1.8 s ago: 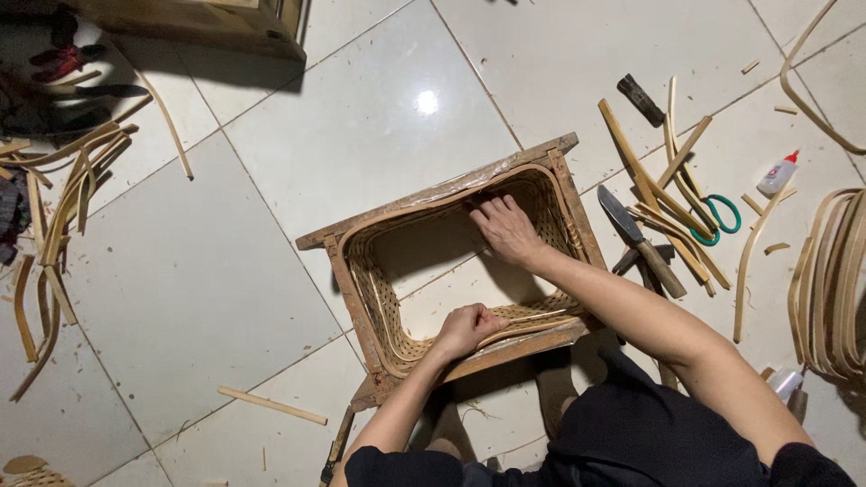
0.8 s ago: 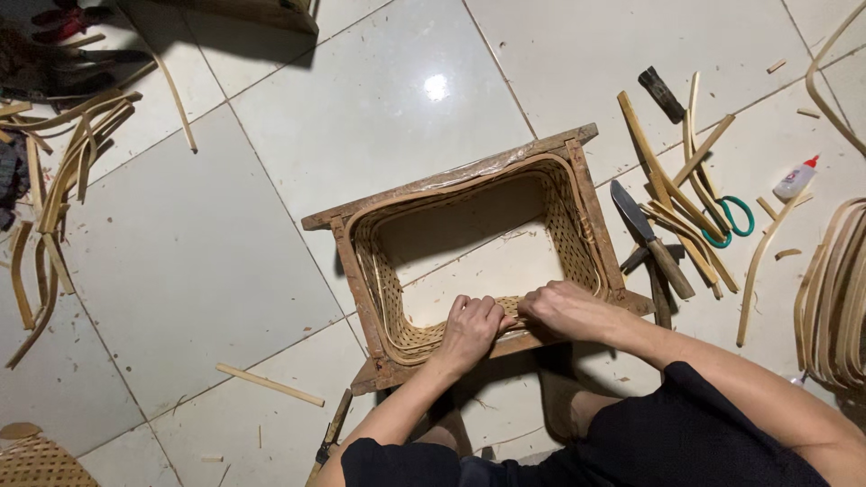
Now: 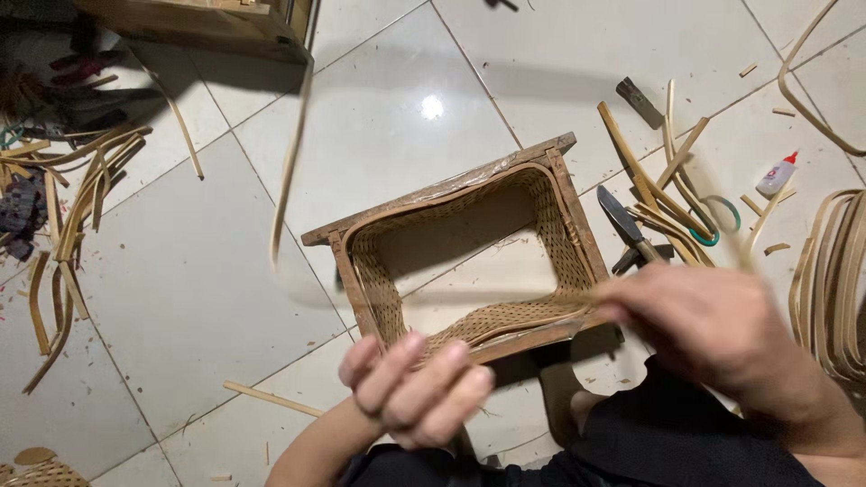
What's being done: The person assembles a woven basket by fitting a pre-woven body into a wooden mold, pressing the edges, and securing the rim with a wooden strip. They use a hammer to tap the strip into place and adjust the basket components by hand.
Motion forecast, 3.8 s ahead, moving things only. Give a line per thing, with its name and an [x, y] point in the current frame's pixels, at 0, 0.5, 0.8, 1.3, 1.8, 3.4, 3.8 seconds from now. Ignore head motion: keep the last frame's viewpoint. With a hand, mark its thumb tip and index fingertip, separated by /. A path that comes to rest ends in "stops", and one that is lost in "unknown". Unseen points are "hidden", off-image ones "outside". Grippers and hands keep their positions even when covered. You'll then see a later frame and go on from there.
thin bamboo rim hoop: [514, 183] [636, 134] [627, 130] stops
small rectangular rattan hoop: [467, 264] [467, 264] [459, 269] [460, 284] [272, 253] [231, 413] [231, 413]
woven bamboo basket body: [467, 268] [467, 268] [467, 268] [467, 268] [467, 268] [459, 287] [476, 294]
left hand: [487, 348]/[481, 349] [468, 304]/[465, 286] [420, 246]/[401, 216] [366, 214]/[376, 202] [151, 352]/[136, 334] [451, 326]/[455, 327] [463, 318]/[459, 316]
right hand: [610, 311]/[611, 286] [603, 191]/[609, 170] [495, 203]/[472, 183] [486, 180]/[468, 166] [503, 197]/[503, 163] [506, 197]/[502, 192] [557, 161]/[555, 166]

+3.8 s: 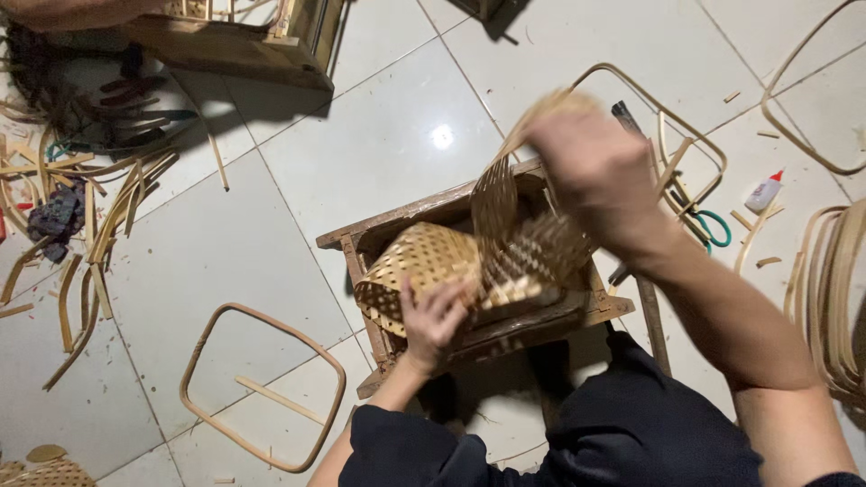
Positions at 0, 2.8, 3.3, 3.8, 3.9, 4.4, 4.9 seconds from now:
woven bamboo basket body: [480, 243] hidden hidden hidden hidden [750, 76] [750, 76]
rounded rattan hoop: hidden outside [270, 425] [208, 401] [194, 380] [277, 262] [353, 118]
rounded rattan hoop: hidden [228, 471] [285, 402] [238, 363] [227, 337] [267, 249] [293, 405]
left hand: [475, 296]/[470, 294] outside [368, 447]/[364, 437] [351, 439]/[347, 425] [355, 434]/[357, 418] [379, 383]/[382, 373] [367, 358]/[328, 353]

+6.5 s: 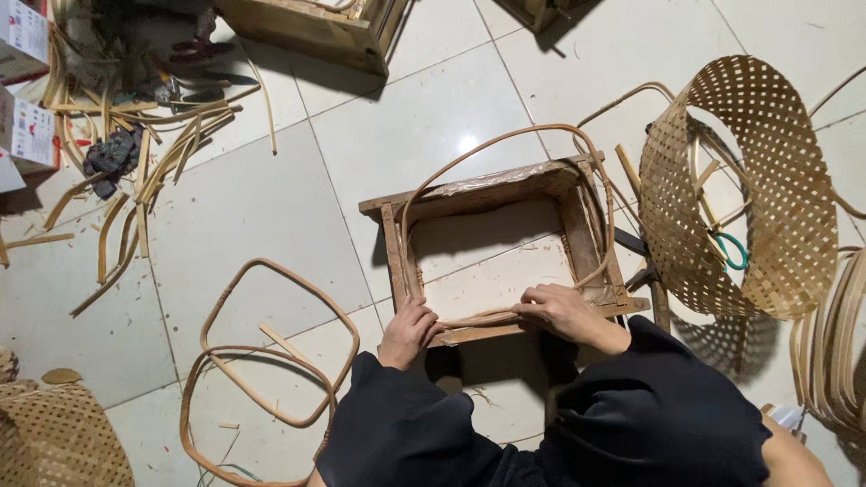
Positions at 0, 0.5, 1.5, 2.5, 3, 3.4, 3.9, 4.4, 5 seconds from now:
rounded rattan hoop: [507, 225] [502, 220] [494, 226] [495, 226] [499, 240] [490, 228] [494, 228] [495, 230] [499, 235]
left hand: [442, 324]/[435, 315] [444, 342]/[428, 316] [445, 340]/[430, 314] [455, 335]/[437, 313] [459, 345]/[440, 325] [446, 342]/[430, 322] [460, 340]/[439, 319] [405, 225]/[392, 228] [411, 222]/[392, 225]
right hand: [525, 322]/[514, 309] [513, 311]/[509, 301] [598, 275]/[600, 235] [608, 299]/[602, 282] [605, 305]/[608, 290] [602, 317]/[591, 281] [501, 156]/[490, 153] [503, 181]/[487, 175] [503, 200]/[496, 192]

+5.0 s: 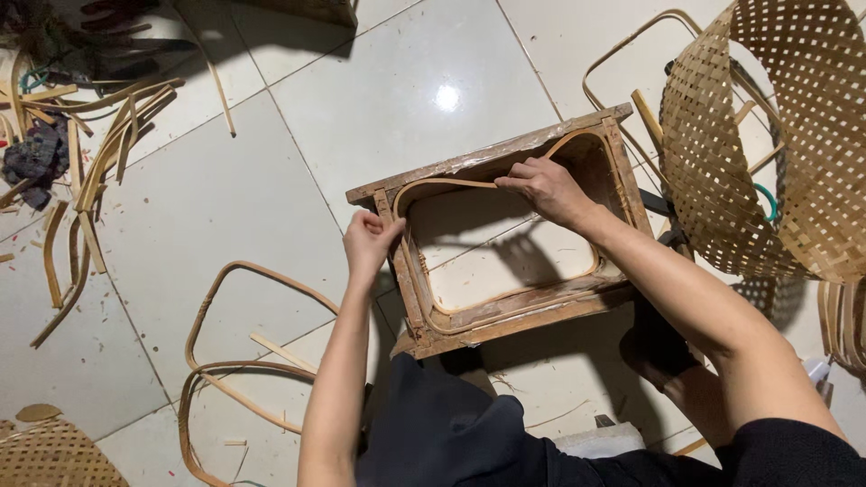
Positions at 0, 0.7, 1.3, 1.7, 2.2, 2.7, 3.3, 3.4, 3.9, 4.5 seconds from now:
rounded rattan hoop: [505, 230] [505, 232] [496, 230] [501, 230] [502, 238] [515, 235] [511, 245] [509, 244] [504, 239] [512, 194]
left hand: [399, 220]/[377, 226] [501, 184]/[494, 177] [507, 186]/[495, 176] [517, 184]/[499, 172] [507, 190]/[499, 157] [541, 174]/[503, 138] [533, 170]/[508, 150] [531, 171]/[509, 148] [492, 168]/[499, 160] [446, 322]/[440, 288]
right hand: [508, 191]/[498, 182] [533, 177]/[519, 167] [622, 169]/[606, 125] [638, 198]/[624, 170] [631, 304]/[613, 277] [504, 328]/[514, 317] [495, 325]/[503, 315] [496, 325]/[504, 313] [530, 311]/[509, 296] [547, 261]/[519, 259]

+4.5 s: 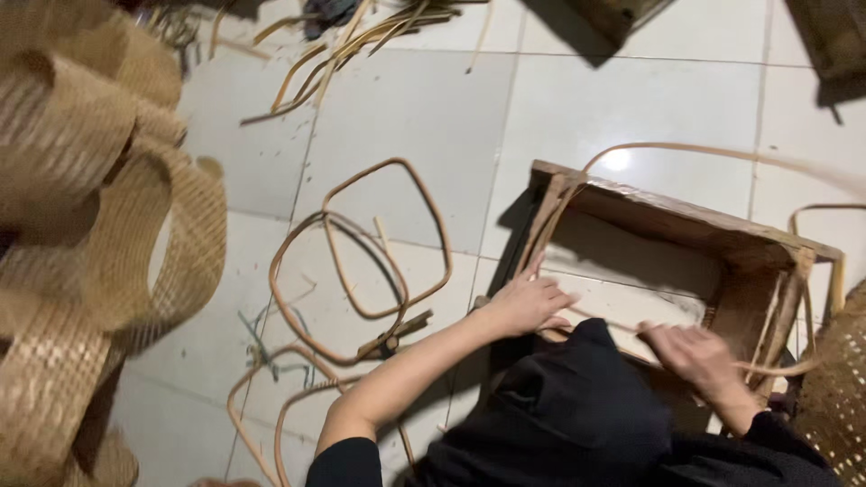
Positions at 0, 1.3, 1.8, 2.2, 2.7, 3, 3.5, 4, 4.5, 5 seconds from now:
rounded rattan hoop: [697, 250] [339, 261] stops
large rattan hoop: hidden outside outside [204, 355] [298, 303] [308, 296] [511, 156] [708, 154] [821, 292] [694, 262]
large rattan hoop: hidden hidden outside [241, 314] [316, 286] [325, 281] [491, 134] [328, 305] [319, 282] [319, 282]
left hand: [564, 309]/[580, 280] outside outside [301, 416]/[302, 405] [364, 377]/[360, 363] [369, 371]/[365, 356] [484, 341]/[493, 333] [428, 304]/[401, 272] [573, 224]/[585, 198] [546, 263]/[546, 252]

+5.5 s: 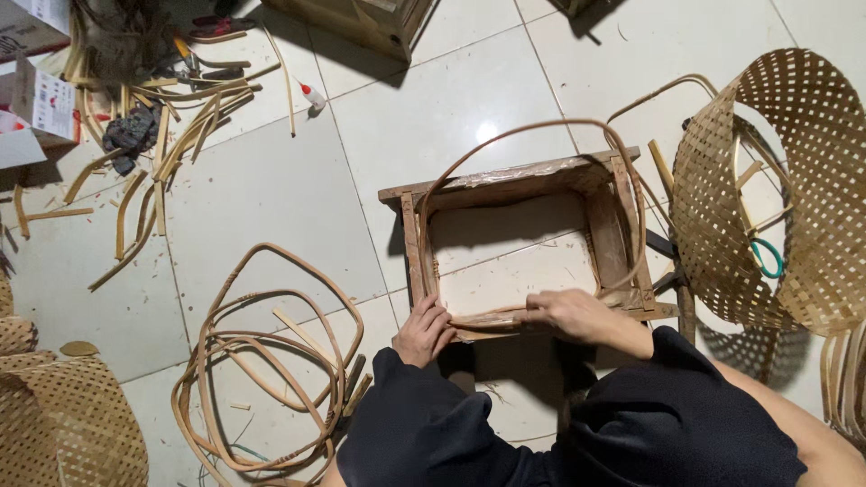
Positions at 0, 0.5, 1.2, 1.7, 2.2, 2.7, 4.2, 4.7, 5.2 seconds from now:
large rattan hoop: [530, 223] [520, 215] [508, 186] [492, 180] [522, 177] [521, 179] [506, 197] [525, 209] [516, 221]
left hand: [454, 329]/[446, 312] [458, 342]/[441, 315] [477, 289]/[478, 276] [492, 267]/[493, 253] [432, 240]/[437, 232] [429, 227]/[432, 217] [439, 290]/[440, 282] [438, 298]/[445, 286] [389, 232]/[386, 205]
right hand: [548, 314]/[512, 311] [524, 316]/[511, 305] [585, 241]/[589, 222] [533, 236]/[531, 227] [596, 182]/[583, 187] [597, 186]/[574, 195] [615, 258]/[610, 246] [623, 270]/[617, 259] [627, 238]/[621, 231]

